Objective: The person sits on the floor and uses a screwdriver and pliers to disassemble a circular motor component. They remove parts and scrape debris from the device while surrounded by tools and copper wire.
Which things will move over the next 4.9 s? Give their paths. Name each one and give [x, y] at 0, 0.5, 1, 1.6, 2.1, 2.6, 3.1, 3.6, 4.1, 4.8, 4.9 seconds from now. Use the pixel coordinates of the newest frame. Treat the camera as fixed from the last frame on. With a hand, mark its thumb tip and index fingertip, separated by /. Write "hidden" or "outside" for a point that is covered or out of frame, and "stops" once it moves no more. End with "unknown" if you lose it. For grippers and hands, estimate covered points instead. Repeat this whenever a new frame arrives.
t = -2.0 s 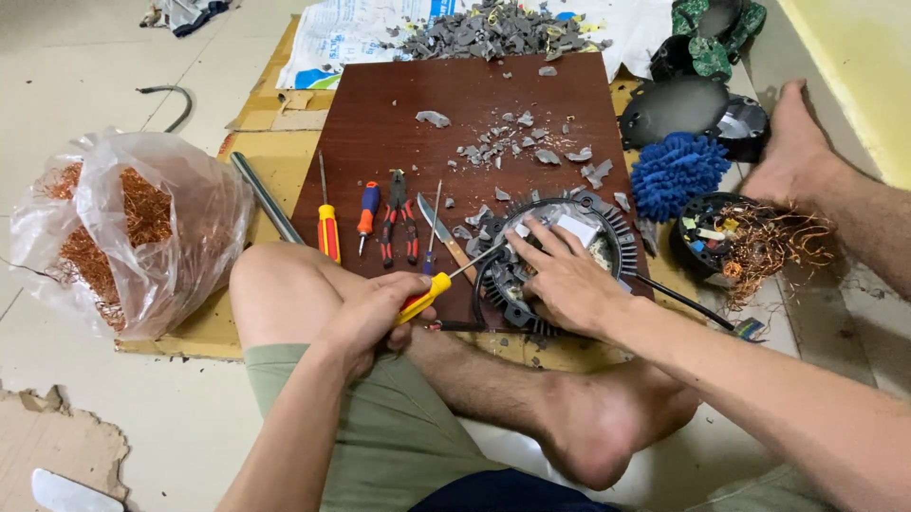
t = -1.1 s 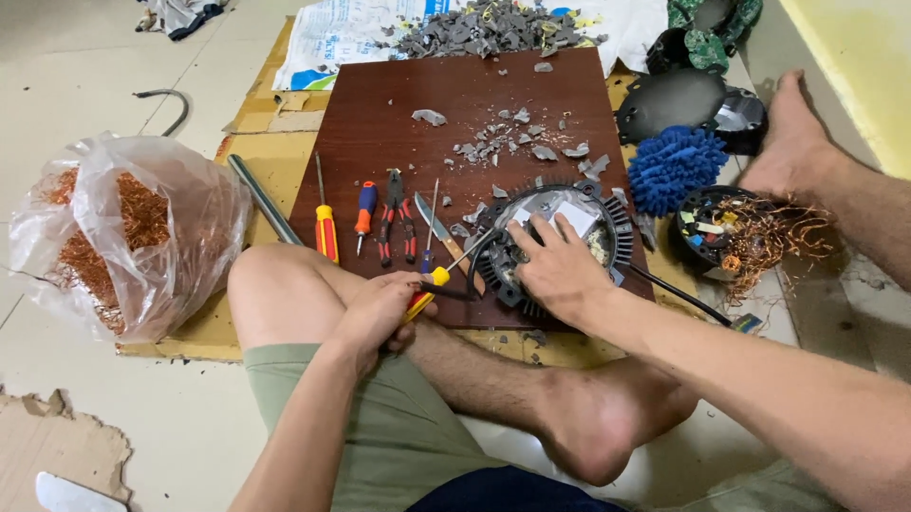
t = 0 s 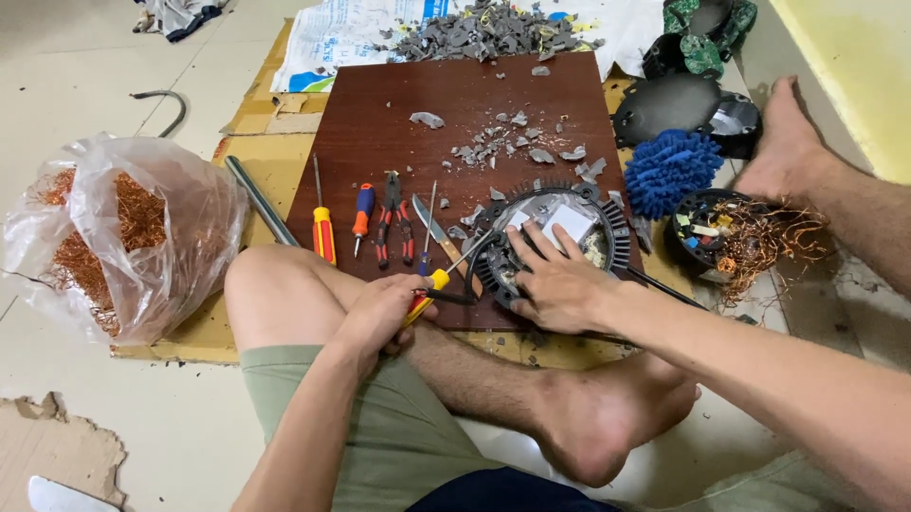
round black finned motor housing: [549, 252] [551, 253] [553, 254] [556, 254] [554, 254] [554, 254] [557, 254] [549, 247] [562, 247] [594, 230] [592, 233]
yellow and red screwdriver: [444, 274] [445, 277] [446, 278] [446, 279] [443, 277] [415, 262] [378, 231] [367, 246] stops
thin screwdriver with dark blue handle: [427, 235] [427, 235] [427, 235] [427, 235] [427, 235] [427, 235] [427, 235] [419, 220] [437, 227] [495, 295] [493, 297]
left hand: [437, 283]/[434, 286] [438, 283]/[434, 289] [436, 288]/[438, 294] [440, 288]/[440, 293] [435, 284]/[435, 288] [412, 269]/[402, 269] [374, 249]/[365, 241] [429, 267]/[416, 259] [425, 256]/[434, 252] [474, 325]/[495, 309] [475, 324]/[491, 314]
right hand: [510, 307]/[526, 293] [530, 306]/[533, 290] [550, 291]/[524, 288] [561, 292]/[527, 291] [616, 182]/[607, 187] [650, 178]/[672, 169] [595, 243]/[613, 242] [592, 230]/[636, 221] [585, 216]/[607, 222] [630, 197]/[637, 161] [633, 200]/[637, 164]

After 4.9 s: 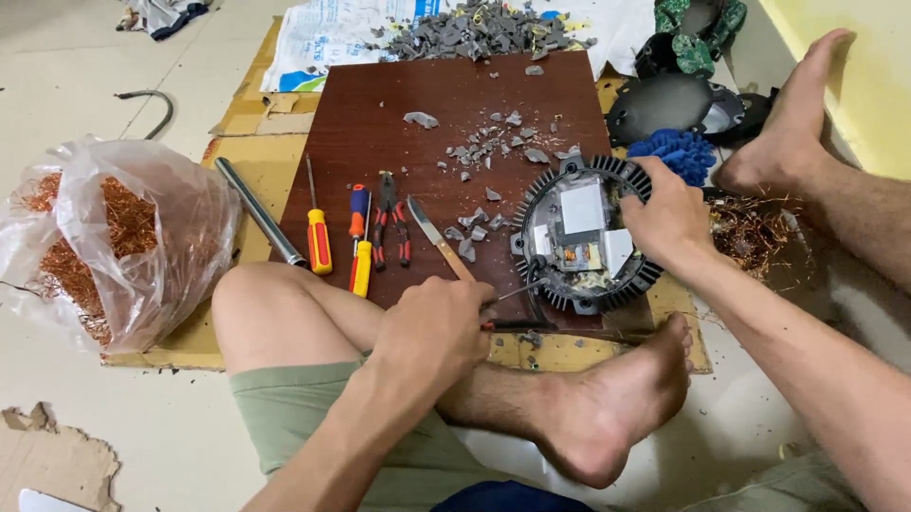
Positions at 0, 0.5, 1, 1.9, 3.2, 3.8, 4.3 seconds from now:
round black finned motor housing: [589, 233] [581, 236] [586, 242] [565, 254] [567, 260] [562, 257] [579, 249]
thin screwdriver with dark blue handle: [494, 300] [512, 299] [517, 298] hidden [464, 308] [473, 310] [460, 304]
left hand: [475, 326]/[489, 315] [483, 328]/[491, 325] [507, 307]/[506, 307] [486, 340]/[496, 346] [444, 323]/[467, 305] [466, 322]/[486, 309] [442, 319]/[452, 299]
right hand: [629, 200]/[633, 164] [619, 207]/[618, 169] [632, 205]/[626, 176] [610, 223]/[605, 195] [614, 233]/[606, 203] [610, 223]/[605, 194] [620, 225]/[622, 200]

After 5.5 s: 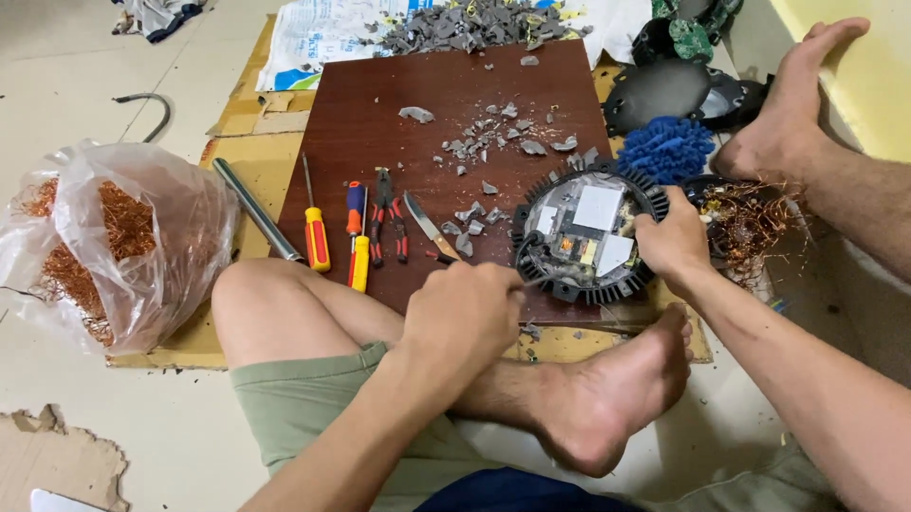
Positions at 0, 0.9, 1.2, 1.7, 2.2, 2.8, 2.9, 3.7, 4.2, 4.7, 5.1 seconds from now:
round black finned motor housing: [591, 233] [591, 227] [598, 217] [592, 228] [592, 230] [591, 229] [589, 230] [569, 204] [564, 200] [568, 211] [572, 215]
thin screwdriver with dark blue handle: [522, 287] hidden hidden [513, 266] [509, 260] [505, 253] [504, 252] [506, 257] [503, 272] [512, 284] [520, 293]
left hand: [510, 294]/[515, 300] [510, 283]/[511, 291] [568, 283]/[556, 291] [474, 305]/[485, 304] [496, 268]/[504, 271] [489, 259]/[499, 259] [499, 259]/[504, 255] [509, 263]/[515, 266] [493, 286]/[503, 276] [511, 300]/[513, 297] [501, 318]/[516, 311]
right hand: [640, 220]/[662, 187] [640, 221]/[657, 187] [643, 221]/[660, 198] [647, 206]/[658, 186] [646, 204]/[653, 176] [640, 205]/[643, 174] [641, 204]/[637, 181] [621, 158]/[648, 158] [605, 170]/[625, 183] [607, 186]/[634, 197] [615, 186]/[645, 197]

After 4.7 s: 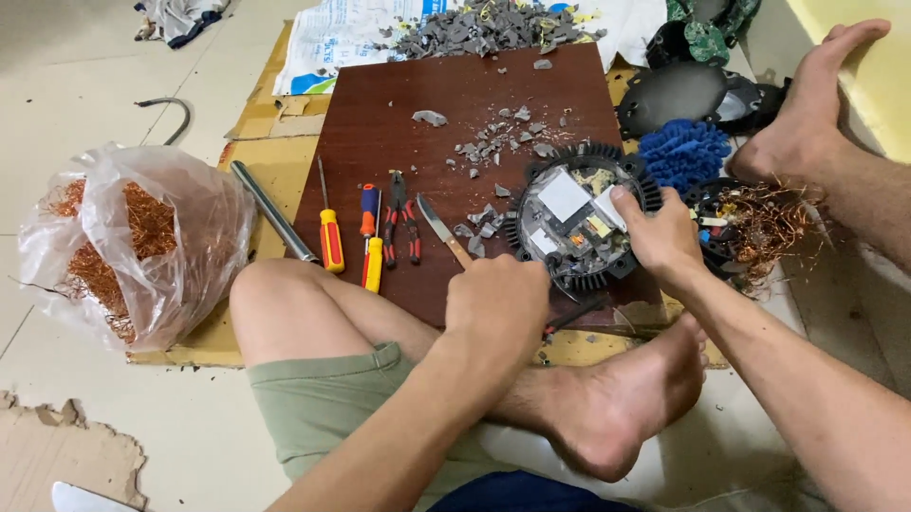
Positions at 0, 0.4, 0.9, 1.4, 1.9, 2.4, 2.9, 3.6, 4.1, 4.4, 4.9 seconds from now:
thin screwdriver with dark blue handle: [525, 286] [533, 296] [545, 287] [528, 286] [541, 292] [515, 288] [539, 300] [538, 297] [537, 295] [546, 297] [550, 295]
left hand: [524, 303]/[525, 300] [514, 321]/[529, 314] [518, 318]/[526, 302] [519, 296]/[525, 285] [523, 330]/[525, 326] [510, 297]/[521, 287] [517, 329]/[531, 311] [527, 325]/[535, 309] [528, 326]/[533, 314] [535, 316]/[540, 316] [545, 302]/[549, 287]
right hand: [621, 189]/[648, 200] [629, 190]/[659, 201] [618, 192]/[661, 197] [628, 202]/[658, 211] [621, 200]/[660, 207] [621, 200]/[666, 208] [625, 201]/[676, 206] [609, 192]/[649, 201] [613, 194]/[654, 206] [625, 200]/[664, 211] [635, 206]/[656, 224]

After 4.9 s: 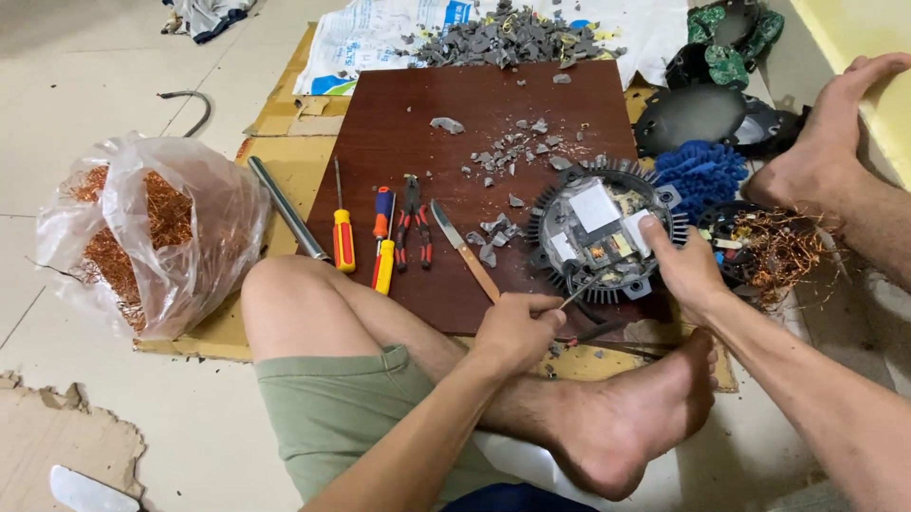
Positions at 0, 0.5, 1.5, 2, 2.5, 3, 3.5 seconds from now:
thin screwdriver with dark blue handle: [561, 306] [558, 303] [526, 287] [512, 280] [509, 288] [518, 298] [525, 300]
left hand: [556, 312]/[560, 298] [544, 330]/[555, 329] [520, 261]/[518, 265] [501, 295]/[513, 289] [501, 296]/[510, 293] [505, 307]/[515, 300] [519, 317]/[529, 310]
right hand: [649, 221]/[668, 241] [644, 228]/[668, 255] [637, 210]/[666, 218] [642, 212]/[671, 221] [650, 219]/[676, 228] [652, 219]/[677, 229] [573, 267]/[566, 233]

